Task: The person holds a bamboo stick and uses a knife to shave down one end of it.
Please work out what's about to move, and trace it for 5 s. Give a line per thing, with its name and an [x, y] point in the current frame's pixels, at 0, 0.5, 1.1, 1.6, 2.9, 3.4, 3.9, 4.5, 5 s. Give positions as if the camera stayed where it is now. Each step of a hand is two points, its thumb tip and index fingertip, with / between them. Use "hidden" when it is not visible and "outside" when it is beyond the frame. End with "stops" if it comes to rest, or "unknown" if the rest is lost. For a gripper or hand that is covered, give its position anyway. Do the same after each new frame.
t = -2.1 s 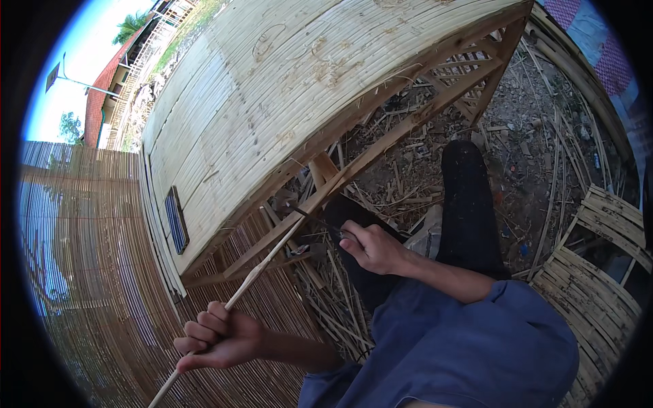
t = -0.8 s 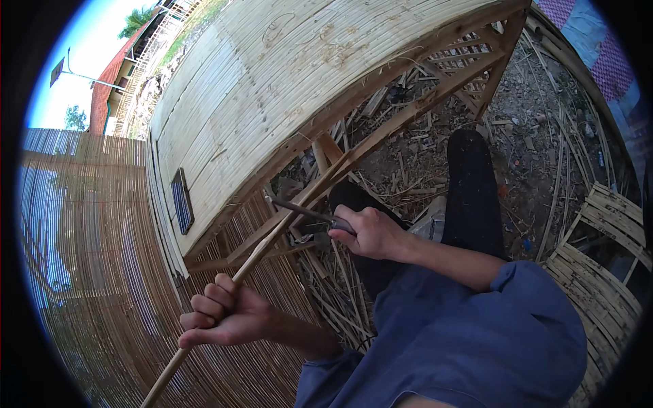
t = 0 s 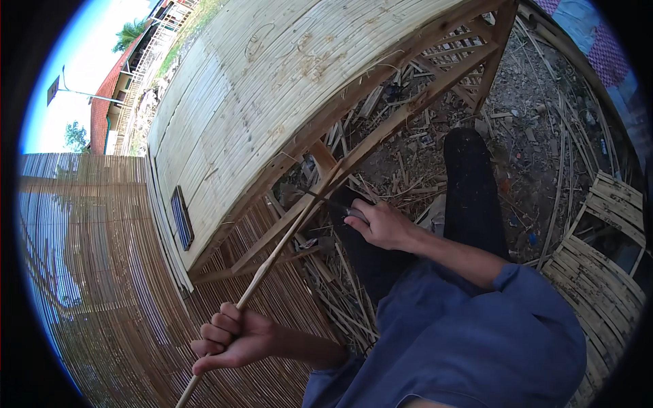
long bamboo stick: [253, 287] [243, 272] [238, 278] [239, 281] [242, 282] [243, 285] [241, 285] [240, 279] [244, 282]
dark-bladed knife: [337, 206] [340, 188] [332, 215] [339, 207] [336, 206] [344, 193] [343, 200] [360, 180] [393, 234]
left hand: [193, 369]/[220, 346] [172, 349]/[202, 332] [178, 342]/[205, 329] [181, 344]/[205, 330] [186, 347]/[211, 333] [184, 349]/[210, 335] [183, 347]/[208, 334] [182, 346]/[209, 333] [186, 352]/[209, 332]
right hand: [349, 217]/[359, 210] [350, 206]/[356, 201] [346, 220]/[357, 213] [348, 212]/[360, 209] [349, 209]/[360, 203] [356, 199]/[368, 195] [356, 200]/[366, 196] [368, 187]/[376, 186] [400, 235]/[410, 234]

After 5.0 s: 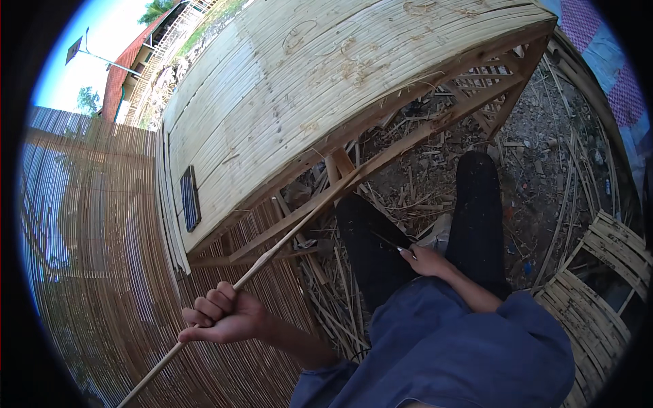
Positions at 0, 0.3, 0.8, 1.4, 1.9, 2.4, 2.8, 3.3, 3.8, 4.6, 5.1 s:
long bamboo stick: [250, 273] [240, 257] [261, 271] [270, 280] [266, 280] [278, 290] [281, 290] [282, 296] [281, 299] [276, 304] [283, 298]
dark-bladed knife: [395, 246] [408, 222] [346, 241] [343, 234] [336, 240] [331, 249] [332, 254] [325, 259] [315, 281] [312, 284] [344, 232]
left hand: [180, 336]/[207, 319] [164, 313]/[192, 299] [184, 354]/[217, 324] [198, 371]/[230, 336] [195, 366]/[226, 334] [215, 384]/[245, 345] [220, 387]/[249, 348] [227, 394]/[255, 352] [228, 396]/[255, 355] [228, 384]/[253, 349] [233, 388]/[257, 352]
right hand: [402, 247]/[411, 248] [408, 233]/[417, 232] [365, 260]/[365, 246] [352, 258]/[360, 246] [347, 262]/[356, 248] [346, 264]/[357, 249] [343, 275]/[353, 257] [345, 275]/[357, 261] [336, 292]/[347, 274] [333, 287]/[348, 271] [345, 262]/[358, 250]

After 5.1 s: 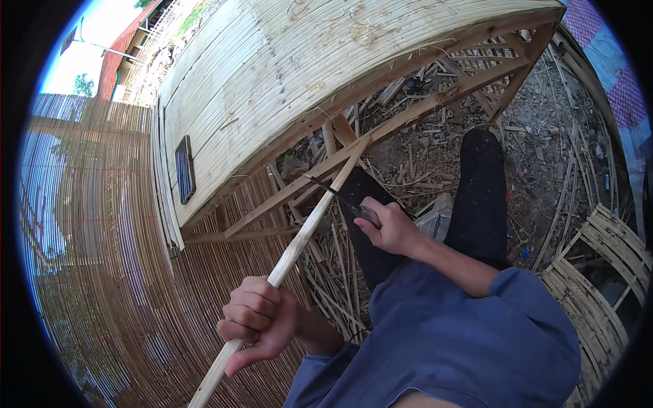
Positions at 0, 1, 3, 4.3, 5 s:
long bamboo stick: [282, 269] [283, 267] [267, 256] [256, 251] [258, 259]
dark-bladed knife: [346, 202] [352, 184] [346, 193] stops
left hand: [227, 371]/[253, 330] [229, 375]/[255, 332] [201, 351]/[230, 316] [187, 340]/[215, 309] [187, 342]/[214, 313]
right hand: [347, 233]/[360, 221] [367, 199]/[381, 194] [365, 186]/[374, 187] [369, 197]/[373, 192] [357, 202]/[363, 196]

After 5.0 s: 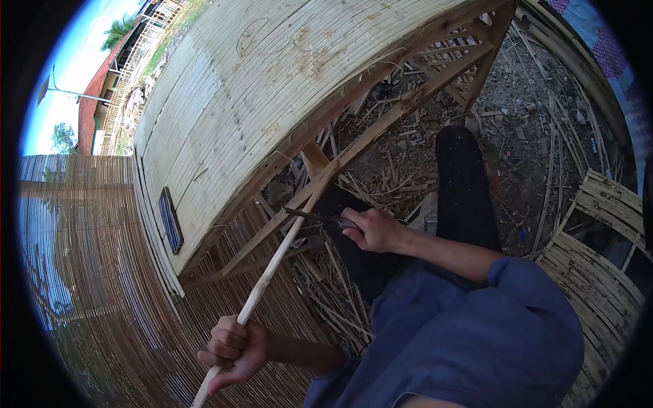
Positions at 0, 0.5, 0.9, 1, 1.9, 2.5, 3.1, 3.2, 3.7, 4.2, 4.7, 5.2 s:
long bamboo stick: [252, 301] [254, 307] [256, 308] [257, 312] [265, 313] [261, 312] [262, 306] [262, 311] [258, 301] [258, 307] [241, 297] [246, 291]
dark-bladed knife: [328, 219] [328, 212] [340, 201] [324, 230] [339, 213] [329, 221] [351, 182] [337, 198] [349, 175] [337, 209] [375, 204] [384, 196]
left hand: [203, 386]/[222, 356] [213, 389]/[231, 357] [217, 393]/[234, 360] [218, 401]/[236, 368] [231, 404]/[247, 368] [227, 404]/[243, 368] [225, 405]/[242, 366] [227, 407]/[243, 367] [220, 402]/[236, 365] [219, 404]/[235, 367] [195, 376]/[218, 354] [188, 350]/[215, 334]
right hand: [339, 228]/[345, 220] [349, 221]/[358, 213] [351, 217]/[359, 211] [342, 236]/[351, 227] [348, 219]/[356, 211] [348, 234]/[358, 225] [356, 203]/[365, 201] [354, 206]/[362, 203] [351, 193]/[355, 199] [353, 205]/[360, 201] [382, 213]/[381, 218] [392, 207]/[389, 211]

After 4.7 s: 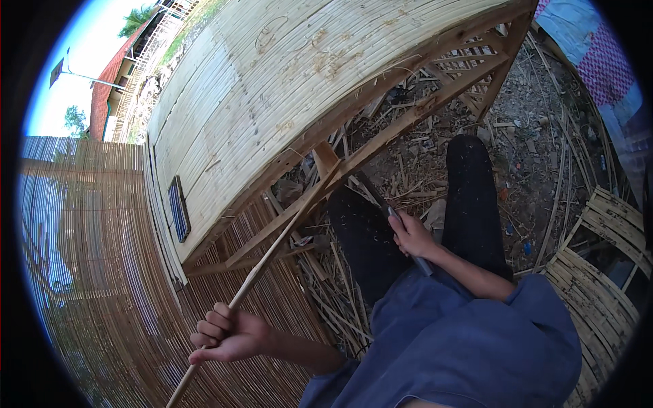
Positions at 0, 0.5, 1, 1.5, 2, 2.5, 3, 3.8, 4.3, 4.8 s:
long bamboo stick: [245, 288] [251, 282] [243, 278] [239, 266] [242, 270] [247, 278] stops
dark-bladed knife: [385, 205] [394, 198] [399, 200] [391, 200] [339, 212] [331, 234] [363, 191] [372, 174] [376, 174] [355, 189]
left hand: [192, 362]/[217, 342] [187, 336]/[215, 323] [174, 343]/[205, 329] [163, 332]/[195, 319] [170, 338]/[200, 324] [176, 350]/[207, 334] [182, 355]/[213, 335] [175, 356]/[208, 334] [181, 352]/[210, 333] [181, 349]/[210, 330]
right hand: [390, 215]/[390, 220] [401, 209]/[398, 213] [405, 211]/[402, 218] [398, 210]/[398, 216] [352, 226]/[360, 220] [354, 236]/[363, 227] [367, 211]/[374, 205] [374, 188]/[379, 189] [380, 185]/[386, 183] [366, 204]/[374, 200]

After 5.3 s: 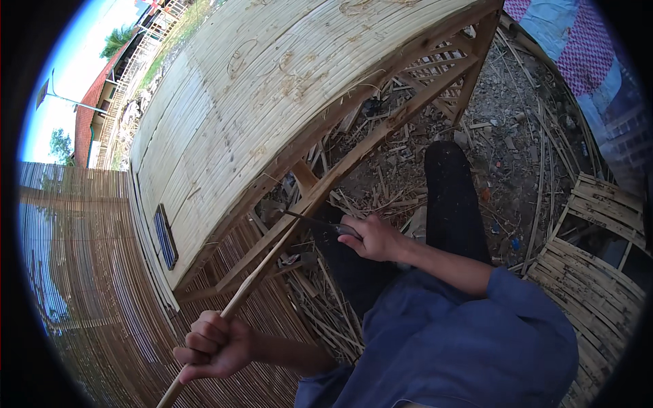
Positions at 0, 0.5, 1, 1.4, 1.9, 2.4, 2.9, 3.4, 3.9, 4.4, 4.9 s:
long bamboo stick: [239, 298] [242, 298] [245, 298] [223, 283] [209, 261] [228, 278] [218, 280] [155, 251] [255, 290] [252, 299] [256, 297]
dark-bladed knife: [326, 224] [360, 185] [355, 189] [387, 209] [377, 203] [340, 195] [383, 212] [398, 200] [336, 231] [316, 247] [311, 249]
right hand: [345, 225]/[354, 220] [359, 190]/[367, 197] [362, 198]/[370, 198] [392, 213]/[395, 224] [387, 206]/[387, 214] [347, 202]/[352, 201] [388, 217]/[389, 218] [399, 205]/[402, 217] [353, 241]/[354, 238] [332, 253]/[339, 244] [332, 258]/[340, 248]

